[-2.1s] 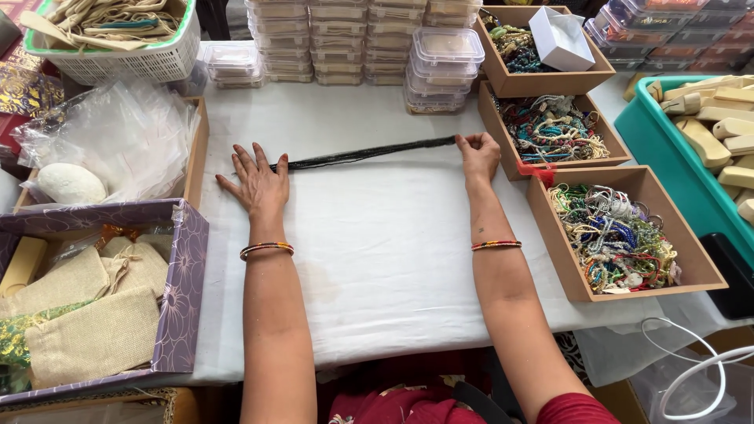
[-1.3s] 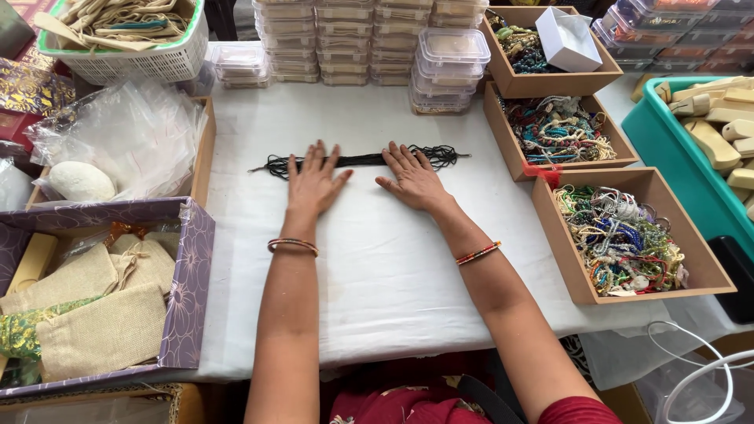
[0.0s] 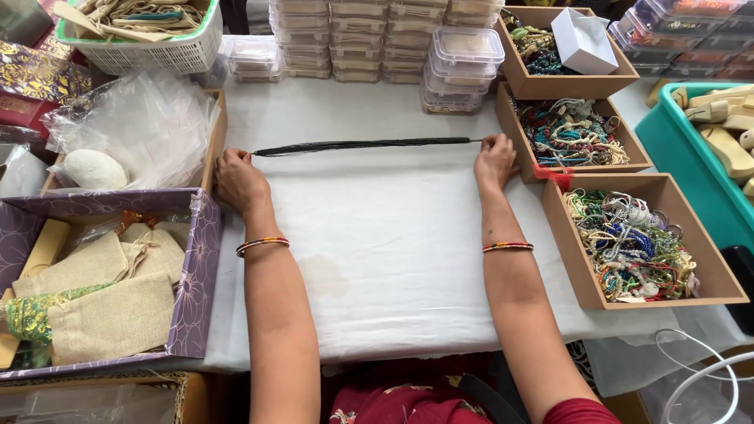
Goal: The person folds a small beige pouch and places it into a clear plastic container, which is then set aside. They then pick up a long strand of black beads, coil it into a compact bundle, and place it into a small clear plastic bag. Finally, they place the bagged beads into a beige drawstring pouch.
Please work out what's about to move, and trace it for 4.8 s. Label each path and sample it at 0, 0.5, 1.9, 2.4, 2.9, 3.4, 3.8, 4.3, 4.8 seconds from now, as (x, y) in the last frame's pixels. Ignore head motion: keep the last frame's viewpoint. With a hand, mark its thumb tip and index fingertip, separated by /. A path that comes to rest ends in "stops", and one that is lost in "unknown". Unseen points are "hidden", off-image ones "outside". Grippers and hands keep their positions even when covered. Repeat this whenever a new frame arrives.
black multi-strand bead necklace: (363, 144) (364, 157) (377, 158) (383, 161) (378, 157) (390, 159) (365, 166) (367, 154) (370, 169)
left hand: (247, 153)/(243, 157) (271, 141)/(250, 123) (310, 154)/(288, 135) (292, 141)/(273, 122) (324, 156)/(295, 135) (292, 159)/(289, 156) (269, 158)/(263, 155) (252, 144)/(250, 157) (263, 154)/(255, 168)
right hand: (484, 143)/(484, 142) (461, 135)/(461, 123) (485, 151)/(479, 148) (319, 177)/(317, 144) (427, 167)/(440, 138) (505, 164)/(494, 152) (466, 171)/(468, 159) (481, 145)/(482, 150) (477, 153)/(487, 165)

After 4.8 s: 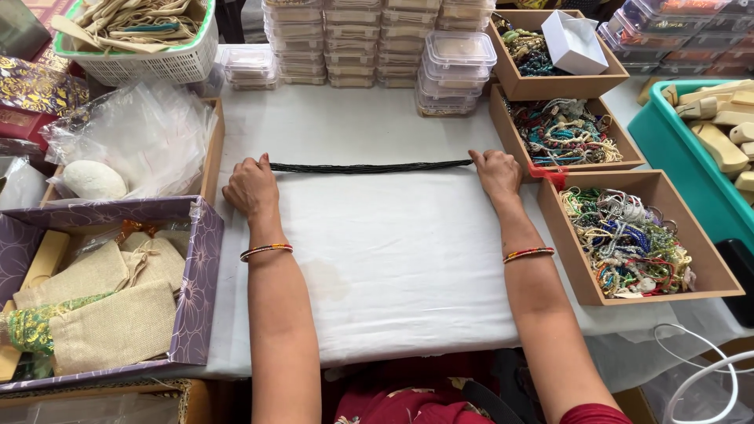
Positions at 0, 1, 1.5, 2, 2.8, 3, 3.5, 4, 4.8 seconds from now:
black multi-strand bead necklace: (369, 168) (371, 164) (374, 161) (374, 160) (387, 163) (384, 163) (391, 157) (396, 159) (376, 150)
left hand: (265, 155)/(257, 169) (259, 149)/(255, 171) (261, 158)/(259, 156) (258, 163)/(260, 154) (306, 157)/(290, 137) (291, 167)/(291, 154) (301, 158)/(298, 154) (313, 161)/(308, 152) (285, 140)/(285, 144)
right hand: (471, 150)/(482, 162) (484, 143)/(483, 154) (482, 142)/(493, 153) (484, 145)/(490, 148) (464, 160)/(475, 139) (469, 161)/(474, 153) (488, 152)/(494, 149) (340, 177)/(340, 134) (441, 154)/(461, 154)

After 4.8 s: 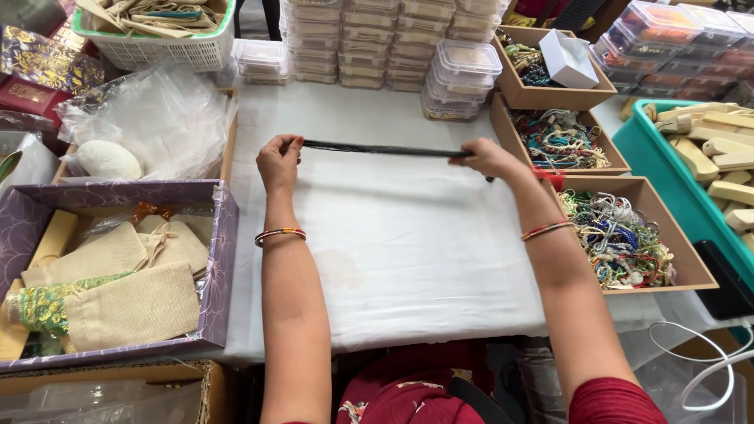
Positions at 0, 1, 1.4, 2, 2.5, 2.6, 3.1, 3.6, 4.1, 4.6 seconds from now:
black multi-strand bead necklace: (389, 150) (413, 158) (423, 161) (435, 170) (444, 165) (446, 165) (427, 174) (426, 179) (401, 171) (373, 168)
left hand: (302, 136)/(300, 140) (320, 150)/(320, 154) (360, 147)/(359, 141) (367, 181)/(373, 189) (369, 174)/(373, 185) (372, 179)/(376, 191) (355, 157)/(365, 166) (371, 151)/(375, 156) (379, 156)/(381, 179) (359, 135)/(365, 144)
right hand: (451, 157)/(469, 157) (350, 161)/(359, 136) (360, 173)/(379, 120) (380, 169)/(381, 165) (410, 157)/(396, 154) (412, 156)/(399, 152) (364, 187)/(362, 174) (371, 179)/(386, 182) (387, 169)/(390, 160) (372, 186)/(378, 177)

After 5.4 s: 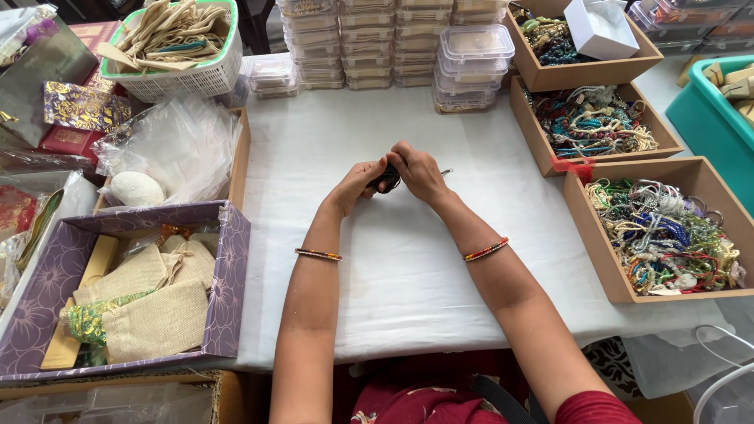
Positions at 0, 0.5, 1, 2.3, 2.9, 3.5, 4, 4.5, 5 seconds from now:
black multi-strand bead necklace: (386, 177) (378, 157) (359, 158) (379, 166) (382, 167) stops
left hand: (384, 155)/(381, 181) (377, 152)/(380, 157) (355, 141)/(354, 150) (389, 177)/(388, 159) (388, 179)/(382, 168) (390, 182)/(381, 173) (381, 175)/(379, 168) (385, 168)/(383, 154) (386, 170)/(386, 157)
right hand: (386, 157)/(395, 156) (387, 152)/(379, 151) (374, 181)/(382, 173) (375, 170)/(371, 151) (374, 174)/(371, 155) (375, 173)/(372, 158) (375, 168)/(373, 158) (380, 163)/(381, 153) (392, 145)/(401, 147)

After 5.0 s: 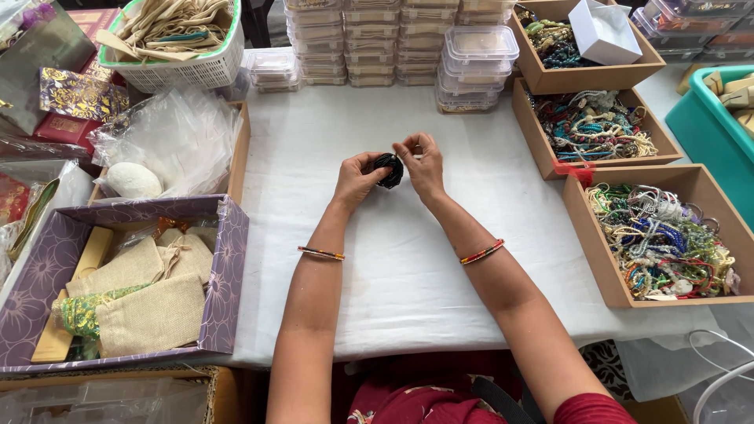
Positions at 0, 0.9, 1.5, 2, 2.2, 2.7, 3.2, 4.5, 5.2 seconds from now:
left hand: (389, 169)/(389, 156) (381, 159)/(378, 152) (371, 156)/(377, 151) (374, 153)/(373, 146) (373, 148)/(363, 144) (382, 150)/(376, 143) (390, 166)/(382, 127) (349, 138)/(345, 121) (178, 133)/(174, 122)
right hand: (395, 144)/(404, 146) (374, 166)/(378, 142) (383, 163)/(379, 144) (390, 156)/(389, 140) (383, 165)/(380, 149) (383, 165)/(380, 151) (395, 156)/(394, 145) (395, 155)/(396, 145) (386, 160)/(385, 150)

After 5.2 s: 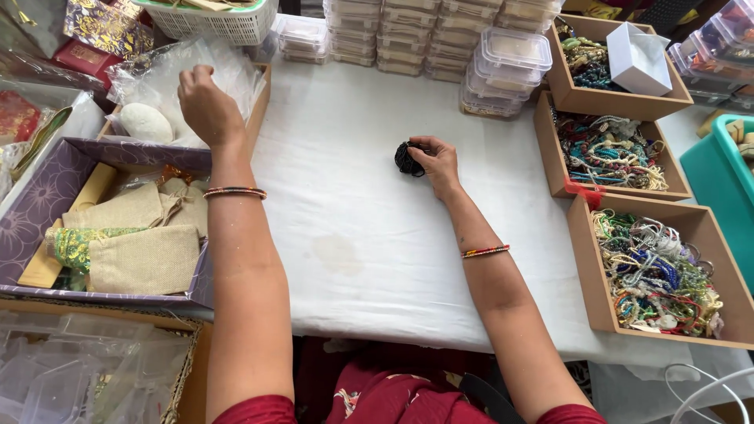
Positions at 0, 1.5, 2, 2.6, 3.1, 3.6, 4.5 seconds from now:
black multi-strand bead necklace: (410, 159) (414, 157) (418, 157) (410, 165) (407, 169) (400, 174) (416, 163)
small clear plastic bag: (203, 68) (252, 12) (371, 114) (372, 125) (365, 129) (385, 108) (383, 121)
left hand: (212, 84)/(209, 72) (263, 28)/(257, 30) (382, 140)/(384, 129) (396, 146)/(388, 135) (387, 132)/(383, 129) (383, 147)/(386, 130) (388, 131)/(391, 122)
right hand: (410, 149)/(410, 139) (414, 147)/(414, 137) (418, 146)/(418, 136) (407, 159)/(406, 138) (407, 161)/(407, 146) (397, 171)/(391, 156) (414, 157)/(412, 142)

